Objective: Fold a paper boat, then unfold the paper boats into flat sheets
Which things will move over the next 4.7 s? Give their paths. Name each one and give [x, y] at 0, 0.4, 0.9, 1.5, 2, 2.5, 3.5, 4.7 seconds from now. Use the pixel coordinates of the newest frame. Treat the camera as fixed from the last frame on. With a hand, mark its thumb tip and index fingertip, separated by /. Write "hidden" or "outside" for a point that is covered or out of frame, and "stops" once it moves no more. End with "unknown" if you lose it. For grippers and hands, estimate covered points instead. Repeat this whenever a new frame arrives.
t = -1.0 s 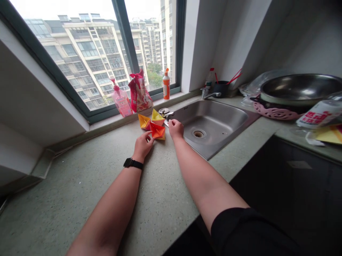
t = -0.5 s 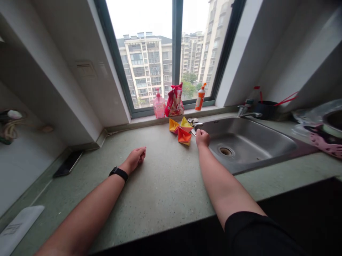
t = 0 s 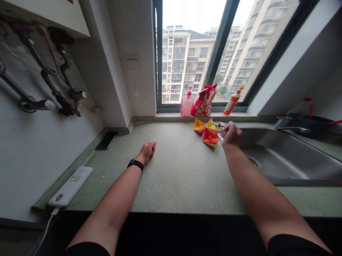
orange paper boat / sheet: [211, 137] [211, 137] [211, 137] [211, 137] [211, 137] [211, 137] [211, 137] [166, 154]
left hand: [158, 141]/[154, 148] [161, 143]/[154, 150] [165, 147]/[157, 153] [163, 144]/[156, 152] [162, 144]/[155, 151] [162, 143]/[155, 150] [155, 139]/[149, 146] [157, 144]/[156, 139]
right hand: [230, 119]/[224, 130] [163, 148]/[172, 156] [165, 152]/[175, 157] [165, 152]/[175, 158] [167, 149]/[176, 157] [166, 149]/[172, 158] [215, 147]/[214, 142] [166, 152]/[168, 152]

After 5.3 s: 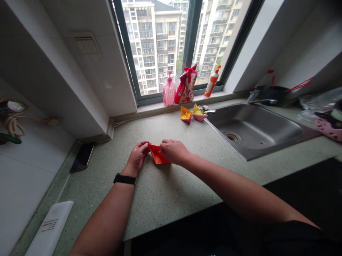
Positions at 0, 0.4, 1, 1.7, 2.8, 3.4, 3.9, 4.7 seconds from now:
orange paper boat / sheet: [159, 154] [159, 154] [160, 156] [166, 141] [151, 149] [151, 149] [152, 147] [152, 140]
right hand: [161, 150]/[162, 153] [160, 148]/[161, 148] [154, 147]/[155, 148] [164, 126]/[168, 128] [153, 142]/[154, 143] [152, 141]/[154, 142] [153, 138]/[155, 140] [161, 131]/[160, 132]

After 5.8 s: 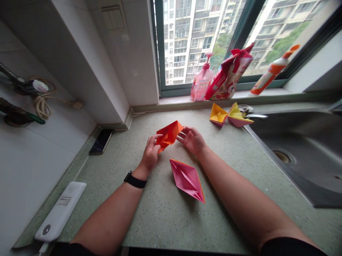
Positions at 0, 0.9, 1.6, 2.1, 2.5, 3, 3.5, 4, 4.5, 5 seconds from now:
orange paper boat / sheet: [169, 135] [169, 136] [171, 133] [163, 130] [162, 129] [166, 129] [167, 129] [166, 129] [158, 128] [156, 127]
left hand: [159, 147]/[163, 137] [159, 144]/[156, 132] [164, 150]/[162, 134] [161, 144]/[154, 130] [162, 144]/[153, 130] [164, 146]/[155, 129] [164, 147]/[157, 130] [165, 147]/[156, 130] [161, 143]/[150, 129] [157, 142]/[144, 128]
right hand: [185, 127]/[183, 129] [174, 142]/[172, 138] [172, 138]/[171, 134] [171, 136]/[173, 136] [165, 145]/[164, 142] [166, 145]/[167, 144] [166, 144]/[167, 142] [164, 145]/[167, 145] [165, 143]/[168, 143] [166, 143]/[170, 143]

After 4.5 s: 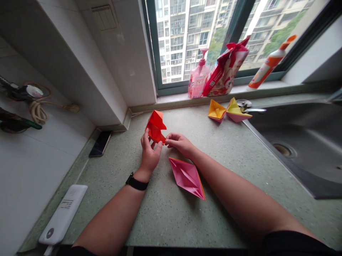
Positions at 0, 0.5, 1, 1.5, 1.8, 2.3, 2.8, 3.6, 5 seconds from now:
orange paper boat / sheet: [156, 127] [154, 126] [165, 131] [166, 131] [161, 138] [155, 136] [161, 141] [159, 140] [164, 136]
left hand: [160, 143]/[148, 129] [156, 141]/[142, 128] [163, 147]/[154, 130] [162, 144]/[156, 132] [157, 140]/[153, 133] [150, 137]/[150, 135] [152, 136]/[153, 138] [152, 136]/[153, 135] [155, 139]/[155, 138]
right hand: [164, 142]/[167, 142] [165, 142]/[169, 141] [166, 136]/[164, 135] [167, 137]/[166, 137] [169, 143]/[162, 133] [168, 141]/[160, 133] [169, 138]/[162, 133] [167, 141]/[162, 140] [174, 129]/[169, 128]

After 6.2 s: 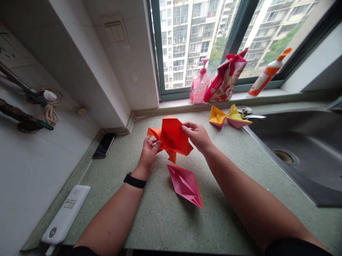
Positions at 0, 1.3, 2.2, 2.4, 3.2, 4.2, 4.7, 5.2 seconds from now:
orange paper boat / sheet: [172, 138] [166, 140] [166, 142] [167, 141] [152, 129] [172, 125] [175, 134] [178, 141]
left hand: [160, 141]/[154, 137] [156, 139]/[157, 139] [155, 140]/[160, 138] [156, 140]/[156, 138] [149, 138]/[145, 136] [157, 142]/[148, 133] unknown
right hand: [179, 127]/[179, 130] [173, 135]/[167, 139] [174, 139]/[168, 140] [171, 136]/[168, 139] [170, 167]/[173, 166] [193, 119]/[190, 120] [202, 127]/[200, 121] [172, 147]/[172, 137]

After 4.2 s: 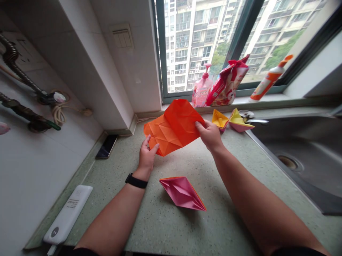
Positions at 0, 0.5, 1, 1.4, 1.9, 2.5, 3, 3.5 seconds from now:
orange paper boat / sheet: [174, 128] [178, 136] [180, 143] [183, 146] stops
right hand: [196, 123]/[193, 123] [204, 131]/[203, 124] [174, 150]/[174, 140] [169, 152]/[173, 141] [177, 151]/[181, 142] [208, 165]/[205, 164] [210, 168]/[208, 167] [171, 146]/[171, 138]

